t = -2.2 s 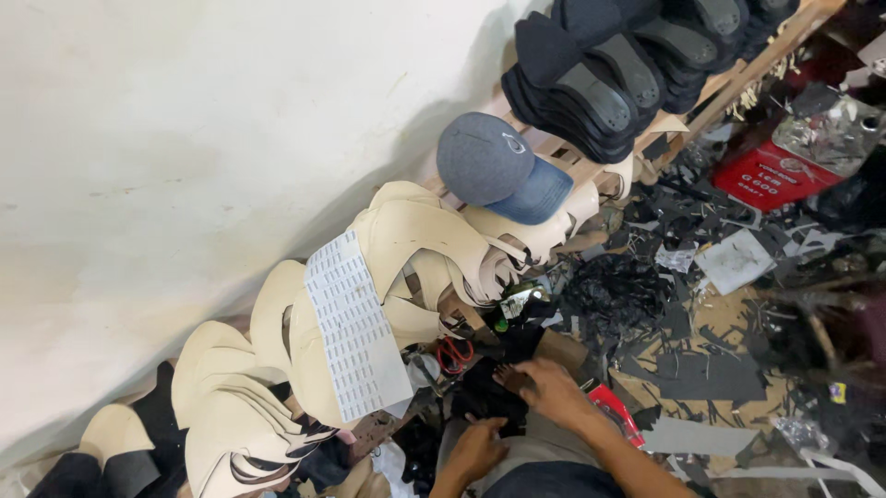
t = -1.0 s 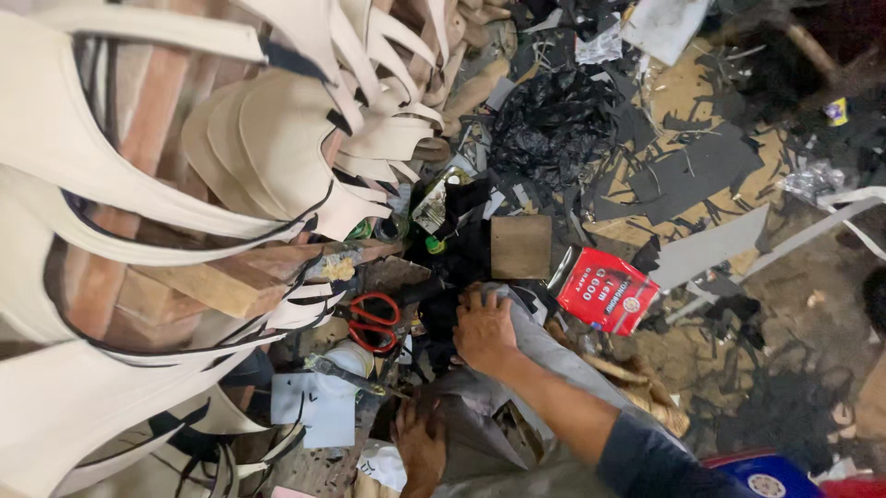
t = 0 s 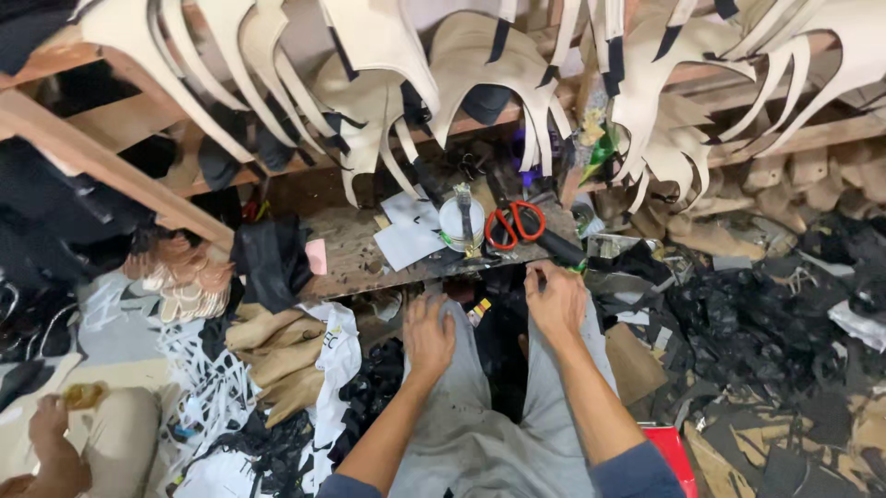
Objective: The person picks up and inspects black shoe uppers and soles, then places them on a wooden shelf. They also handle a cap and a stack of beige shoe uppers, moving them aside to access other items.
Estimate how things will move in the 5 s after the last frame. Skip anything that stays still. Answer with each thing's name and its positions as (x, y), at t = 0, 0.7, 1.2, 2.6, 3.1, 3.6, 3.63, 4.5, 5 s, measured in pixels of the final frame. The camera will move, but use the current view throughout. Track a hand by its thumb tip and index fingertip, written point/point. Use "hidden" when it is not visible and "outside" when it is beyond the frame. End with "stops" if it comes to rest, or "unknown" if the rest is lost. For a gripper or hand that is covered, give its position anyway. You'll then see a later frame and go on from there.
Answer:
stack of black shoe uppers with beige lining: (228, 48) (228, 48) (228, 48) (228, 48) (228, 48) (228, 48) (228, 48) outside outside
left hand: (449, 314)/(443, 292) (472, 348)/(454, 308) (468, 342)/(439, 302) (526, 297)/(531, 283) (525, 299)/(528, 279) (150, 50)/outside (124, 21)/outside (243, 21)/outside outside
right hand: (530, 272)/(532, 266) (518, 290)/(527, 257) (525, 345)/(555, 285) (607, 475)/(619, 472) (584, 354)/(581, 337) (511, 358)/(510, 309) (511, 357)/(509, 307) (466, 223)/(464, 173) outside

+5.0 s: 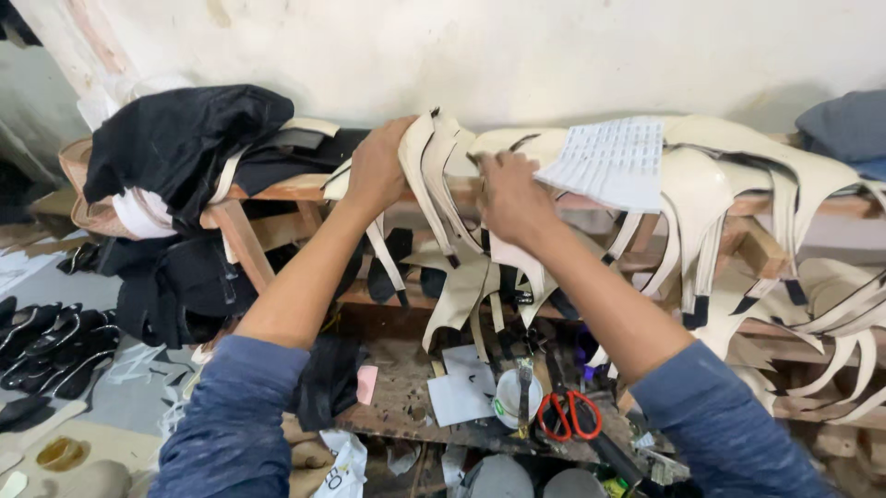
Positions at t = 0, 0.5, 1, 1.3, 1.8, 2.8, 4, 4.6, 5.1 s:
stack of black shoe uppers with beige lining: (422, 152) (422, 156) (418, 122) (440, 134) (428, 131) (409, 127) (399, 156) (420, 90) (458, 87)
left hand: (428, 140)/(427, 110) (429, 153)/(432, 122) (418, 127)/(425, 86) (400, 137)/(424, 105) (383, 100)/(378, 138) (384, 136)/(377, 96) (363, 160)/(353, 149) (365, 89)/(368, 77) (405, 91)/(390, 80)
right hand: (478, 198)/(481, 159) (468, 202)/(474, 169) (476, 105)/(449, 108) (456, 146)/(460, 122) (458, 143)/(462, 122) (489, 113)/(463, 129) (461, 134)/(458, 133) (505, 90)/(473, 102) (495, 113)/(494, 104)

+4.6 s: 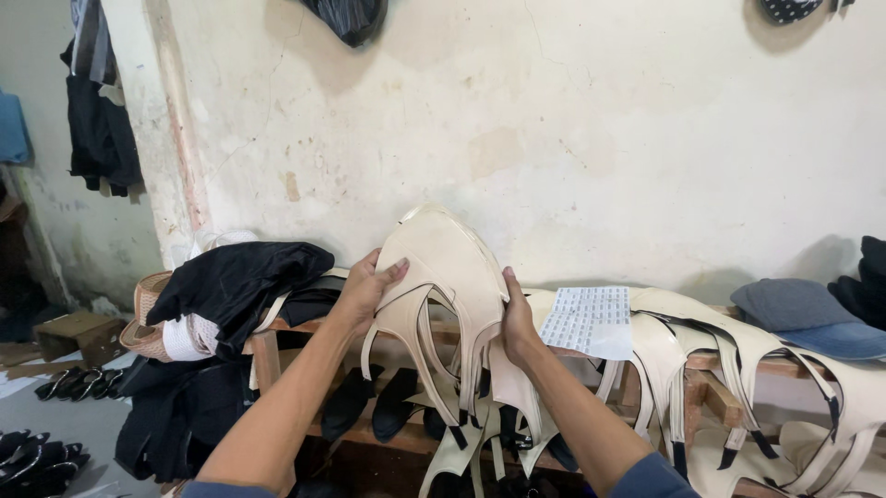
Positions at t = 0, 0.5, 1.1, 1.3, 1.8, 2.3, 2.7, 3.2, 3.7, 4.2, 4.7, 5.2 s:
stack of black shoe uppers with beige lining: (443, 263) (473, 264) (506, 320) (488, 312) (516, 377) outside outside outside outside outside outside outside
left hand: (406, 261)/(407, 253) (436, 266)/(424, 256) (493, 309)/(483, 257) (487, 316)/(506, 307) (526, 409)/(544, 399) outside outside outside outside outside outside outside
right hand: (507, 268)/(482, 273) (501, 285)/(498, 277) (524, 303)/(502, 304) (530, 306)/(549, 263) (549, 370)/(571, 318) outside/(598, 474) outside outside outside outside outside outside

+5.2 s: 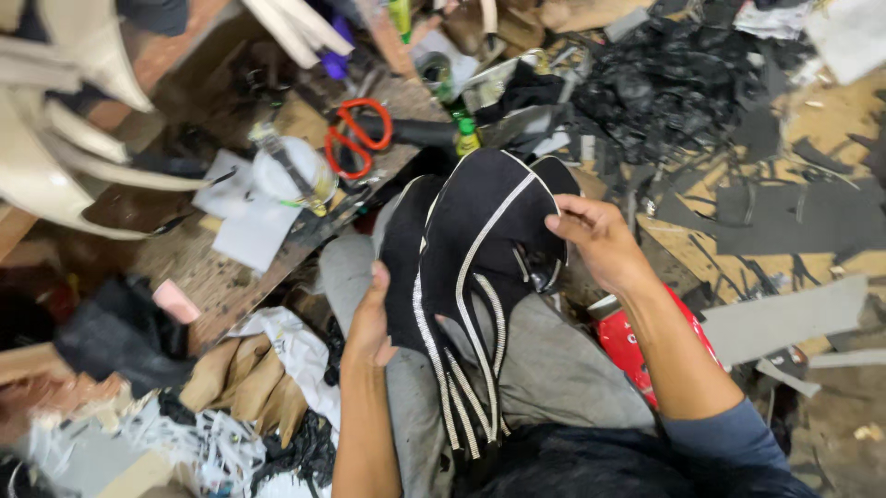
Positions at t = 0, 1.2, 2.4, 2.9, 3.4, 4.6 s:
stack of black shoe uppers with beige lining: (413, 256) (450, 241) (453, 238) (450, 239) (440, 236) (450, 243)
black shoe upper with silver trim: (491, 208) (721, 282) (638, 118) stops
left hand: (374, 264)/(417, 259) (388, 241)/(439, 240) (412, 253)/(440, 251) (380, 252)/(433, 242) (367, 256)/(430, 244) (398, 274)/(429, 256)
right hand: (552, 219)/(547, 201) (765, 311)/(765, 294) (566, 204)/(553, 197) (520, 232)/(516, 216) (504, 236)/(514, 228) (771, 131)/(766, 122)

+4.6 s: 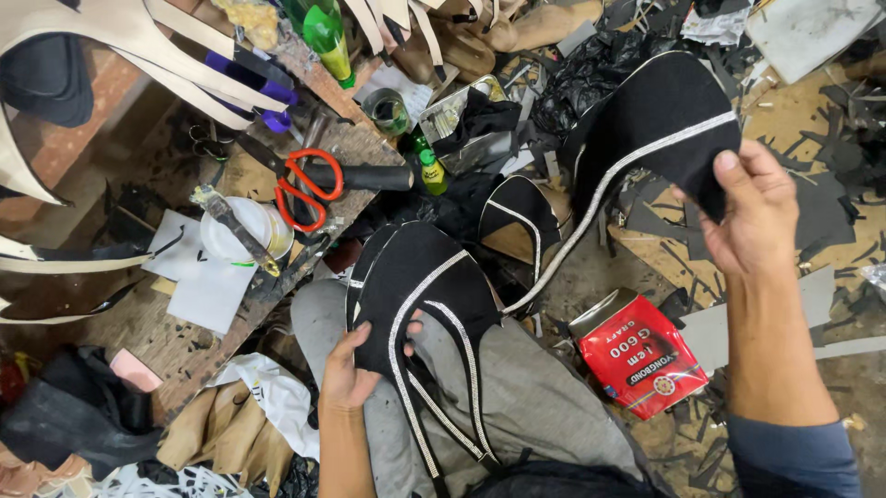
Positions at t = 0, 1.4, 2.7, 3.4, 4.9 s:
stack of black shoe uppers with beige lining: (415, 284) (379, 278) (402, 271) stops
black shoe upper with silver trim: (662, 127) (602, 130) stops
black shoe upper with silver trim: hidden (461, 244) (631, 134) stops
left hand: (364, 323)/(396, 299) (357, 305)/(385, 288) (328, 304)/(389, 279) (324, 311)/(385, 288) (376, 338)/(385, 344)
right hand: (720, 156)/(714, 146) (499, 259)/(504, 245) (457, 285)/(464, 252) (470, 279)/(474, 261) (666, 280)/(671, 265)

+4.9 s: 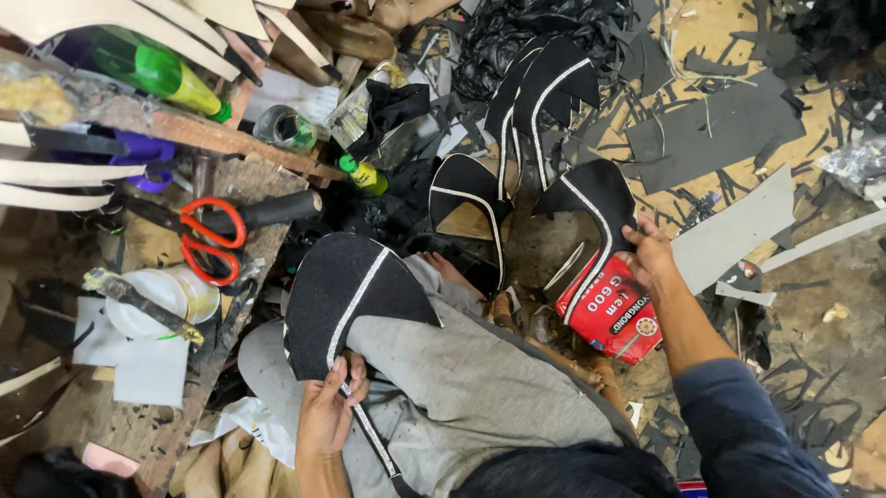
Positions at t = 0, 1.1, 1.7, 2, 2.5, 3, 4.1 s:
stack of black shoe uppers with beige lining: (350, 293) (352, 304) (354, 302) (352, 293) (350, 285) (353, 280) (594, 157)
black shoe upper with silver trim: (465, 187) (465, 187) (448, 232) (562, 122) (595, 180) (592, 178) hidden
left hand: (338, 361)/(348, 364) (342, 368)/(351, 374) (341, 362)/(350, 370) (341, 359)/(349, 365) (335, 349)/(346, 359) (335, 345)/(351, 348) (393, 387)/(397, 350)
right hand: (622, 221)/(624, 204) (481, 240)/(510, 206) (463, 262)/(461, 229) (547, 216)/(562, 190) (569, 224)/(592, 214) (559, 280)/(565, 270) (615, 184)/(615, 172)

